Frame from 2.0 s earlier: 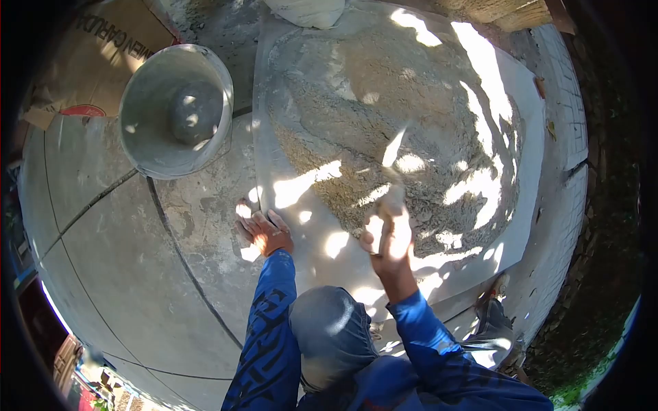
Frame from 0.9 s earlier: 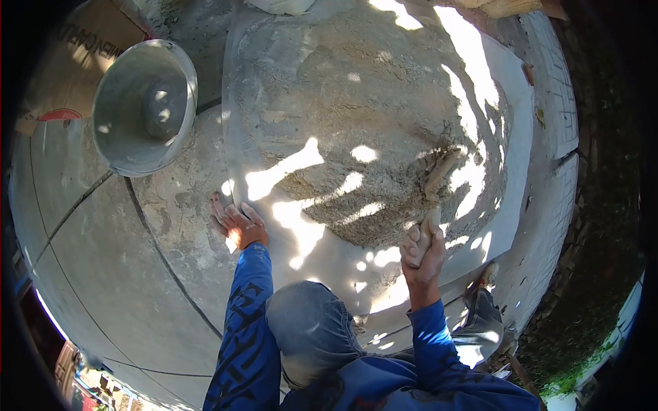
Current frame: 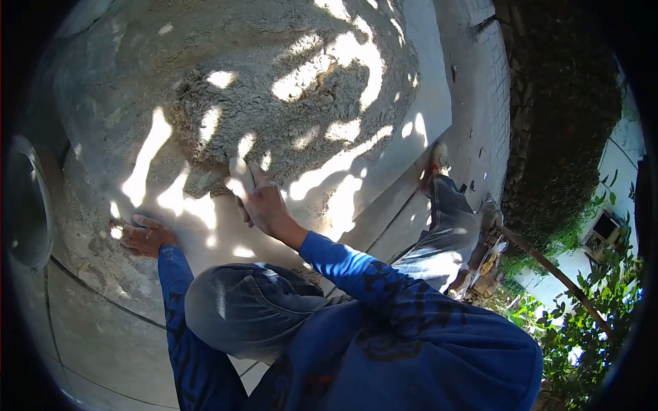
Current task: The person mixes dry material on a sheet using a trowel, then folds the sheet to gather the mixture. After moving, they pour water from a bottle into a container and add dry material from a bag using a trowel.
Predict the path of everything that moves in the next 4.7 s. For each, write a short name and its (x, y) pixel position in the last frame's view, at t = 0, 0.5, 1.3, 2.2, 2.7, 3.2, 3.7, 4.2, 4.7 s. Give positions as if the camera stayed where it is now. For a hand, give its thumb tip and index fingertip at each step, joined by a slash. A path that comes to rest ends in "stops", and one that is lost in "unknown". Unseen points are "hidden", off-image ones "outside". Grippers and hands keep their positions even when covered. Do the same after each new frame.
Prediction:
metal trowel with wooden handle: (228, 149) (319, 101) (197, 116) (212, 213) (256, 149) (350, 86) (274, 175) (330, 77) (199, 212)
right hand: (236, 190)/(242, 170) (334, 142)/(317, 155) (192, 139)/(201, 142) (262, 238)/(262, 225) (267, 171)/(275, 173) (373, 134)/(356, 144) (307, 198)/(301, 181) (355, 105)/(347, 119) (240, 232)/(245, 216)

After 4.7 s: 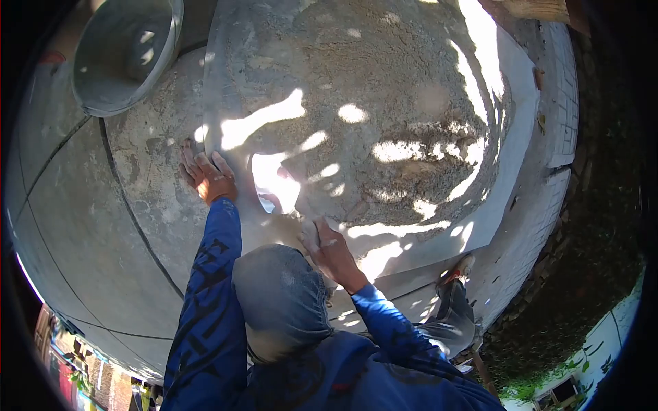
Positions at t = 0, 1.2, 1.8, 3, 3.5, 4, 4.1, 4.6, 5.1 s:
metal trowel with wooden handle: (283, 195) (325, 131) (355, 78) (352, 28) (437, 133) (367, 96) (296, 69) (391, 113) (458, 175)
left hand: (214, 154)/(201, 154) (214, 157)/(202, 159) (214, 156)/(198, 156) (215, 157)/(198, 155) (214, 159)/(198, 158) (213, 156)/(194, 155) (211, 147)/(189, 144) (221, 136)/(197, 130) (216, 126)/(191, 117)
right hand: (308, 234)/(318, 224) (335, 187)/(335, 180) (344, 98)/(340, 107) (331, 33)/(333, 41) (436, 154)/(419, 150) (356, 151)/(334, 151) (292, 104)/(280, 122) (379, 126)/(372, 131) (450, 210)/(436, 207)

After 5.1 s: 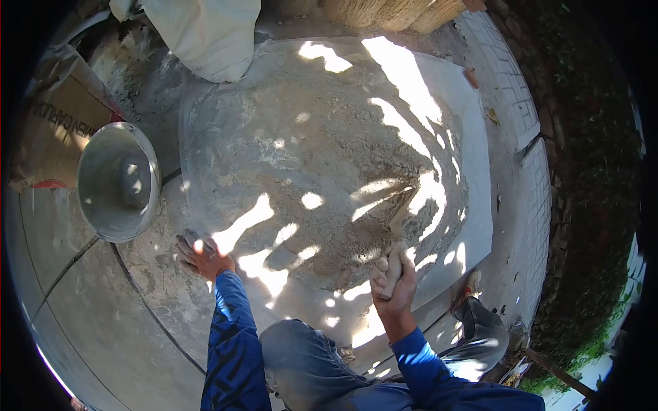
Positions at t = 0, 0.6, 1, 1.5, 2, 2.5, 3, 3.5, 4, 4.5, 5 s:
metal trowel with wooden handle: (402, 221) (255, 68) (348, 106) (420, 190) (261, 100) (370, 168) (360, 198) (320, 175) (406, 212) (259, 223) (362, 226)
right hand: (405, 252)/(393, 254) (242, 74)/(239, 84) (347, 105)/(340, 111) (424, 200)/(412, 201) (252, 117)/(247, 127) (372, 176)/(364, 180) (362, 225)/(348, 230) (312, 184)/(306, 189) (418, 242)/(405, 245) (264, 254)/(265, 260) (373, 245)/(361, 248)

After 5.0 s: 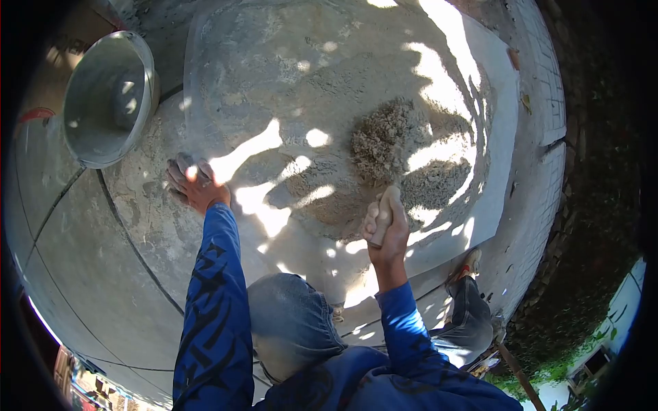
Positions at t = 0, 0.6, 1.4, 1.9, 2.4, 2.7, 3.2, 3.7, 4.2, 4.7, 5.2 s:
metal trowel with wooden handle: (388, 173) (299, 215) (445, 195) (332, 267) (408, 216) (453, 196) (372, 261) (428, 219) (457, 205) (366, 267) (412, 209)
translucent white plastic sheet: (344, 123) (344, 123) (344, 123) (344, 123) (345, 137) (346, 140) (346, 146) (345, 145) (341, 145) (344, 143) (348, 140)
left hand: (205, 167)/(182, 166) (208, 166)/(188, 160) (211, 223)/(202, 209) (245, 306)/(230, 297) (274, 304)/(290, 300) (297, 305)/(304, 305) (310, 312)/(312, 316) (320, 317)/(321, 324) (313, 307)/(318, 313) (298, 301)/(305, 306) (297, 304)/(304, 308)
right hand: (397, 196)/(382, 198) (324, 259)/(323, 254) (457, 222)/(437, 223) (360, 290)/(365, 277) (426, 241)/(429, 229) (475, 224)/(466, 218) (406, 273)/(407, 267) (441, 240)/(448, 235) (476, 238)/(475, 232) (398, 280)/(397, 268) (431, 231)/(437, 219)

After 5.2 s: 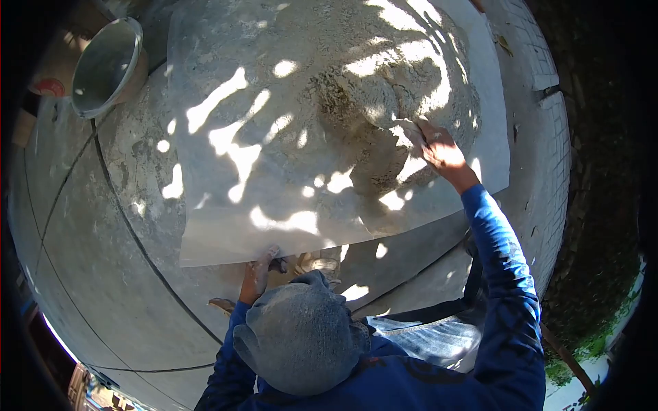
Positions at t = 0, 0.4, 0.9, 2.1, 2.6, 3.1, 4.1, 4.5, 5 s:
metal trowel with wooden handle: (382, 115) (370, 119) (321, 109) (417, 112) (411, 95) (456, 183) (422, 85) (439, 56) (508, 132)
translucent white plastic sheet: (329, 103) (329, 102) (325, 95) (337, 104) (338, 104) (337, 106) (335, 111) (335, 117) (346, 117)
left hand: (271, 248)/(282, 255) (251, 240)/(258, 238) (257, 253)/(261, 245) (284, 238)/(289, 251) (304, 234)/(307, 248) unknown
right hand: (412, 135)/(415, 123) (400, 149)/(405, 137) (347, 129)/(361, 128) (448, 136)/(454, 123) (453, 129)/(447, 133) (449, 209)/(455, 205) (432, 109)/(429, 118) (446, 77)/(459, 68) (514, 148)/(516, 153)

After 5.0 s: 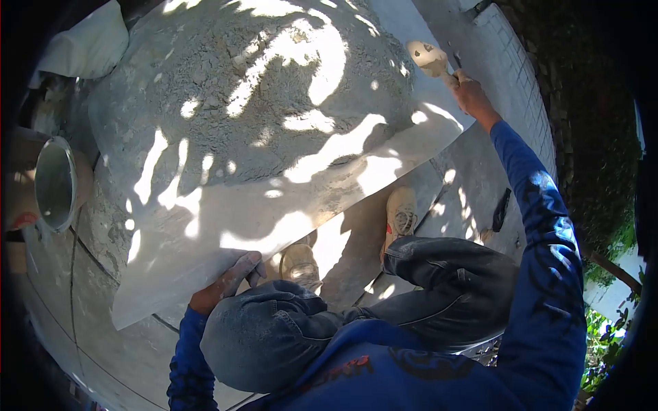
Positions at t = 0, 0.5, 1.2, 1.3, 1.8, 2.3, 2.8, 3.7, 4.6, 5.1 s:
metal trowel with wooden handle: (434, 64) (407, 70) (344, 48) (338, 44) outside hidden hidden (587, 300) (588, 355) hidden
translucent white plastic sheet: (262, 128) (276, 106) (277, 72) stops
left hand: (253, 251)/(259, 270) (275, 219)/(280, 249) (303, 284)/(313, 282) (317, 317)/(325, 311) outside outside outside outside outside outside
right hand: (446, 77)/(453, 81) (411, 78)/(412, 82) (365, 60)/(367, 57) (357, 78)/(358, 63) (460, 9)/outside unknown

